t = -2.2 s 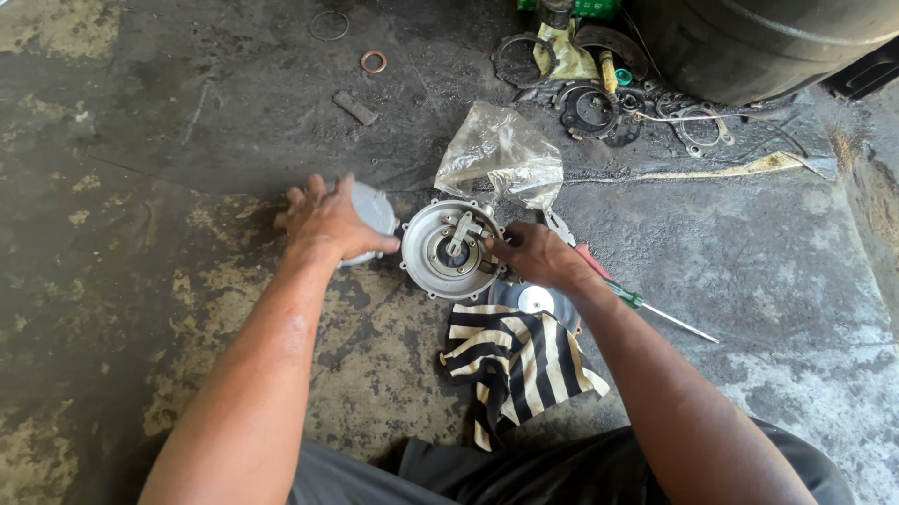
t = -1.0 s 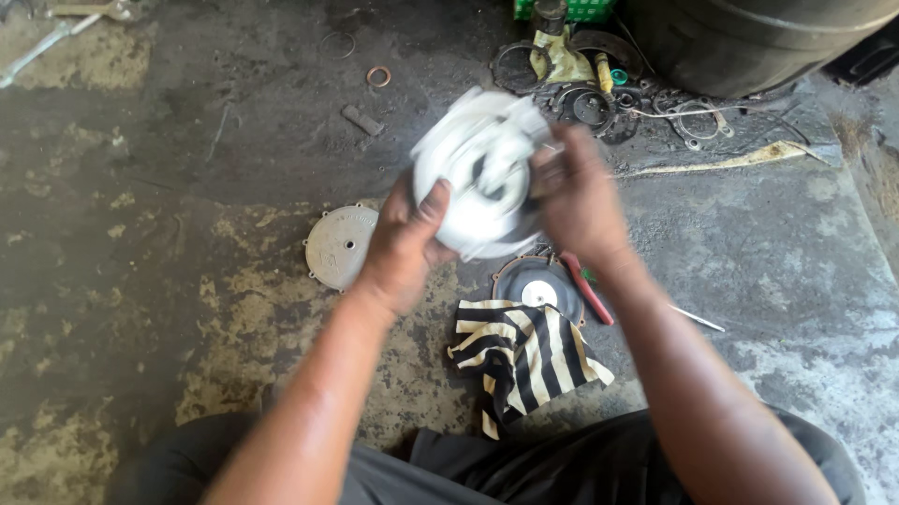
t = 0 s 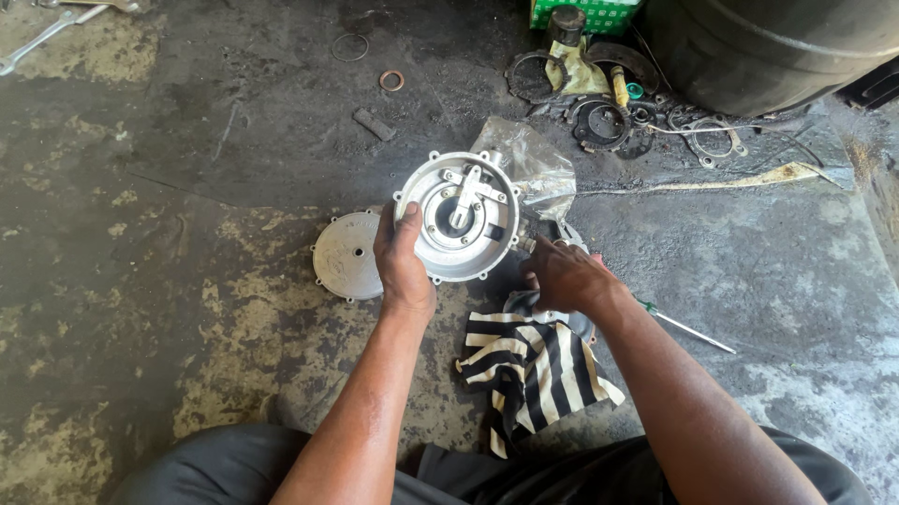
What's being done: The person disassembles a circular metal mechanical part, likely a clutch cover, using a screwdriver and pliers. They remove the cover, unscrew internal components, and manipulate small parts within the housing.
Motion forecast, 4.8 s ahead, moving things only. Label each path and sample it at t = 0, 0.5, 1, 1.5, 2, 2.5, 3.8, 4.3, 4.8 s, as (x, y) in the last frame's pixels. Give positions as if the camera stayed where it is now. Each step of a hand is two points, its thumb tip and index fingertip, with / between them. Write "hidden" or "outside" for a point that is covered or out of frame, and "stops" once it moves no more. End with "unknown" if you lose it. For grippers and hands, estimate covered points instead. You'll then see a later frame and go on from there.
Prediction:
round metal housing with inner lever: (457, 216) (443, 214) (459, 214) (481, 227) (472, 264) (464, 248) (468, 241) (470, 252) (483, 285)
black rubber diaphragm with metal center: (548, 309) (544, 284) (545, 322) (544, 322) (529, 317) (524, 313) (541, 360) (520, 371) (526, 375)
left hand: (410, 206)/(411, 187) (404, 211)/(408, 189) (426, 217)/(427, 189) (434, 212)/(443, 193) (461, 229)/(442, 208) (425, 210)/(452, 220) (438, 204)/(442, 220) (440, 213)/(440, 219) (460, 246)/(462, 256)
right hand: (536, 308)/(524, 282) (568, 292)/(559, 273) (524, 233)/(535, 250) (526, 243)/(527, 238) (518, 263)/(518, 256) (527, 291)/(514, 248) (521, 335)/(506, 305) (511, 350)/(503, 312) (627, 301)/(628, 280)

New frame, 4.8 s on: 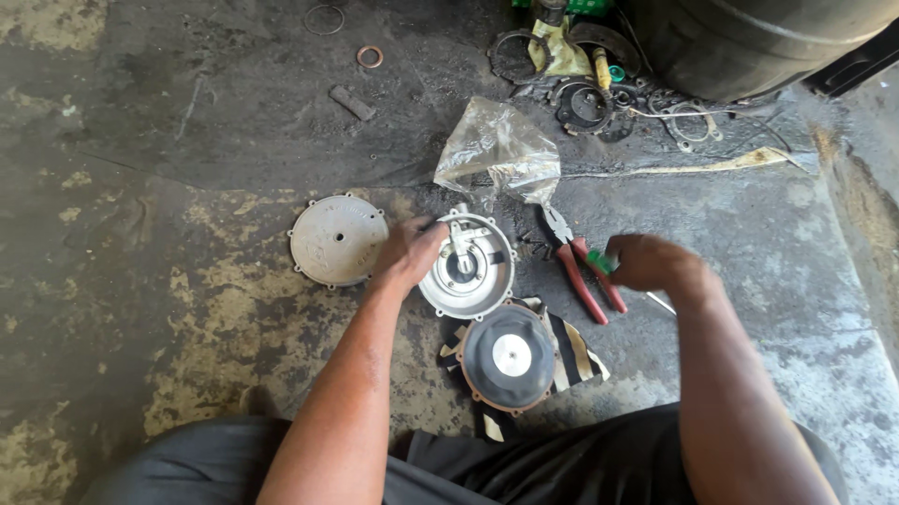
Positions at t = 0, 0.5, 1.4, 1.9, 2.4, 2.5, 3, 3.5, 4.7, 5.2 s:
green-handled screwdriver: (635, 283) (583, 197) (522, 169) (494, 174) (472, 163) (477, 163) (468, 171) (469, 178) (488, 182) (512, 161)
left hand: (442, 225)/(443, 235) (443, 219)/(437, 228) (465, 253)/(474, 219) (466, 253)/(473, 217) (502, 311)/(470, 209) (494, 313)/(470, 211) (500, 311)/(471, 209) (482, 268)/(460, 189) (450, 219)/(449, 219) (456, 222)/(453, 223)
right hand: (605, 278)/(605, 258) (615, 165)/(629, 143) (528, 158)/(574, 112) (489, 181)/(518, 129) (489, 117)/(481, 148) (501, 127)/(494, 160) (489, 131)/(502, 172) (492, 143)/(495, 130) (534, 124)/(534, 168) (547, 126)/(539, 159)

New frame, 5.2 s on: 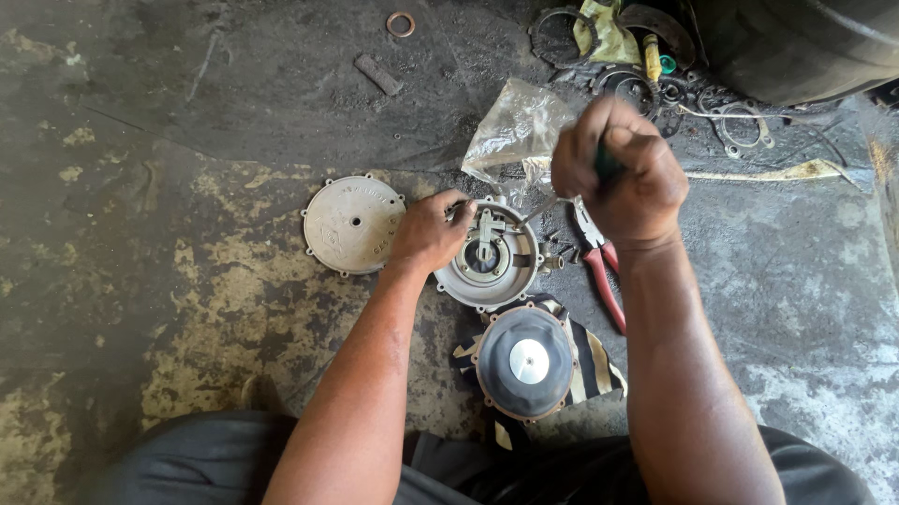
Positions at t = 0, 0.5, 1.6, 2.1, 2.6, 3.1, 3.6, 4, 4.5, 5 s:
round metal housing with inner lever: (485, 254) (487, 252) (489, 252) (496, 251) stops
green-handled screwdriver: (587, 177) (513, 167) (493, 178) (499, 187) (488, 196) (506, 184) (512, 196) (511, 177) (483, 203) (583, 183)
left hand: (474, 207)/(469, 207) (481, 230)/(469, 201) (472, 239)/(469, 202) (472, 234)/(465, 201) (466, 230)/(464, 204) (469, 245)/(465, 211) (472, 239)/(468, 213) (465, 231)/(462, 209) (467, 225)/(467, 204) (480, 228)/(468, 201)
right hand: (619, 128)/(599, 164) (513, 131)/(549, 105) (519, 106)/(492, 142) (528, 116)/(513, 171) (495, 100)/(488, 152) (552, 114)/(525, 161) (561, 114)/(547, 164) (557, 119)/(544, 170) (485, 142)/(481, 185) (652, 88)/(609, 138)

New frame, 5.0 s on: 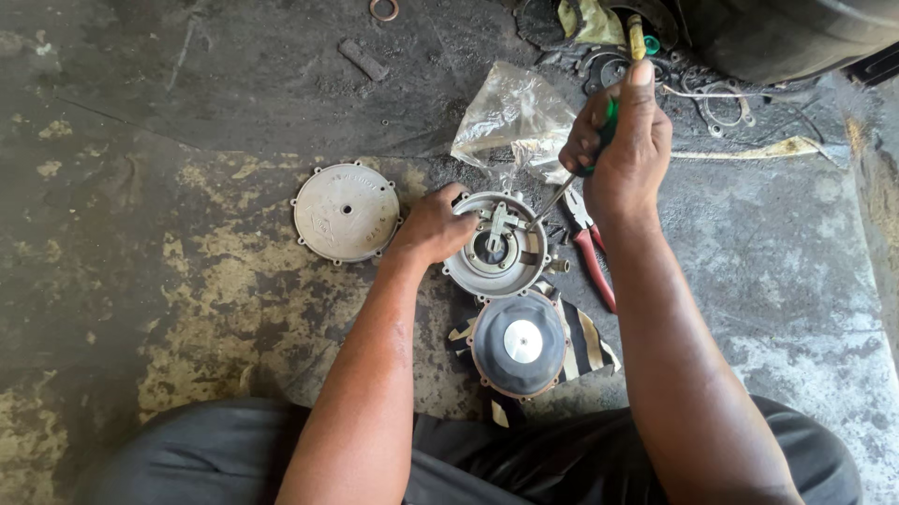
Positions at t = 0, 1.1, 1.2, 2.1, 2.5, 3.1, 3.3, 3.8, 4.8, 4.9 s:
green-handled screwdriver: (582, 170) (432, 161) (437, 162) (427, 147) (431, 197) (438, 206) (443, 201) (442, 203) (490, 157) (498, 151)
red-handled pliers: (590, 241) (603, 235) (605, 226) (549, 164) (565, 142) (509, 144) (544, 118) (521, 150) (679, 315) (679, 315)
left hand: (473, 215)/(460, 188) (460, 176)/(435, 194) (471, 168)/(446, 185) (445, 141)/(447, 150) (448, 185)/(435, 200) (458, 190)/(458, 211) (460, 186)/(454, 205) (462, 187)/(456, 205) (519, 155)/(508, 154) (513, 155)/(501, 156)
right hand: (654, 71)/(608, 122) (591, 262)/(612, 241) (605, 250)/(624, 243) (612, 155)/(630, 116) (585, 113)/(592, 110) (507, 110)/(518, 121) (569, 104)/(575, 109) (510, 118)/(520, 119) (525, 132)/(555, 35) (522, 114)/(544, 46)

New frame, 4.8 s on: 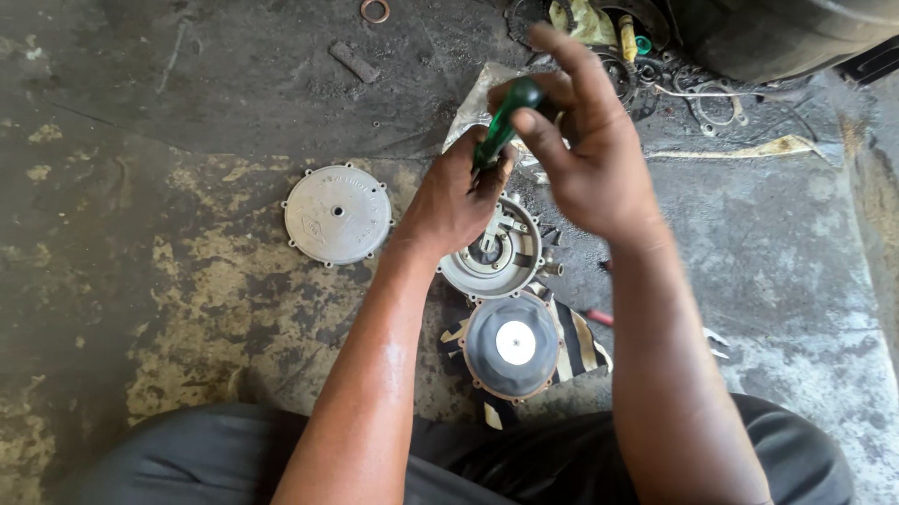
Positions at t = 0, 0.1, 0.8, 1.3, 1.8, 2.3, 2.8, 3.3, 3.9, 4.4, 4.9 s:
green-handled screwdriver: (483, 157) (490, 151) (494, 157) (514, 157) (497, 177) (501, 189) (522, 155) (503, 165) (509, 172) (496, 163) (506, 154)
left hand: (512, 156)/(502, 156) (507, 156)/(496, 158) (491, 183)/(494, 186) (464, 211)/(453, 212) (474, 188)/(469, 204) (480, 198)/(471, 212) (470, 189)/(461, 200) (518, 187)/(530, 182) (512, 194)/(507, 196) (508, 181)/(503, 178) (513, 178)/(511, 177)
right hand: (514, 131)/(543, 38) (511, 114)/(531, 49) (492, 117)/(492, 78) (537, 81)/(523, 116) (510, 75)/(504, 137) (500, 105)/(496, 153) (545, 86)/(529, 108) (509, 128)/(504, 71) (522, 150)/(514, 117) (512, 155)/(498, 115) (503, 123)/(506, 80)

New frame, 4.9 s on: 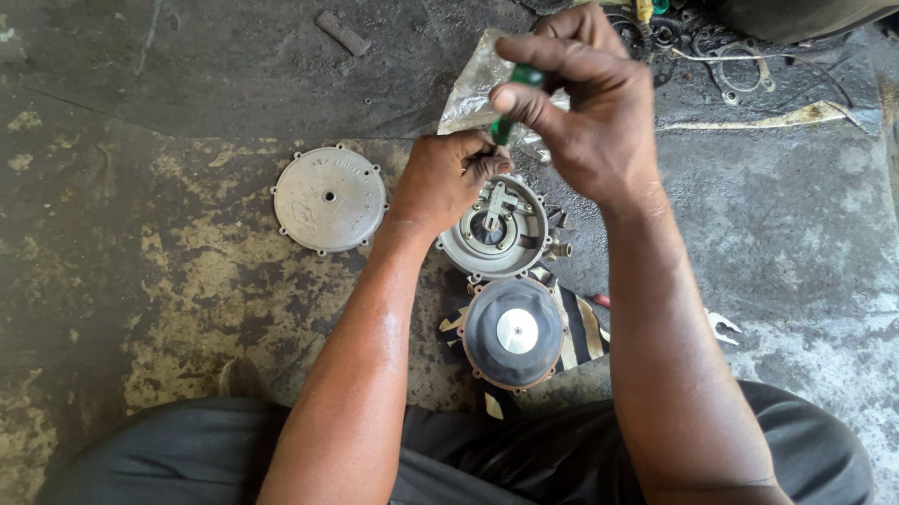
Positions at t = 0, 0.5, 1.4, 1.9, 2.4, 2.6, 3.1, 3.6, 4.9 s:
green-handled screwdriver: (500, 136) (503, 143) (498, 149) (524, 137) (555, 157) (552, 157) (556, 164) (562, 167) (569, 167)
left hand: (511, 159)/(509, 158) (515, 178)/(495, 169) (512, 171)/(513, 169) (534, 174)/(539, 176) (539, 196)/(539, 180) (529, 196)/(538, 177) (544, 200)/(534, 188) (567, 195)/(537, 190) (568, 190)/(551, 194)
right hand: (494, 104)/(496, 52) (509, 101)/(509, 67) (534, 111)/(517, 71) (533, 105)/(534, 33) (568, 127)/(581, 68) (561, 140)/(577, 80) (556, 149)/(588, 97) (593, 146)/(586, 109) (582, 158)/(586, 106)

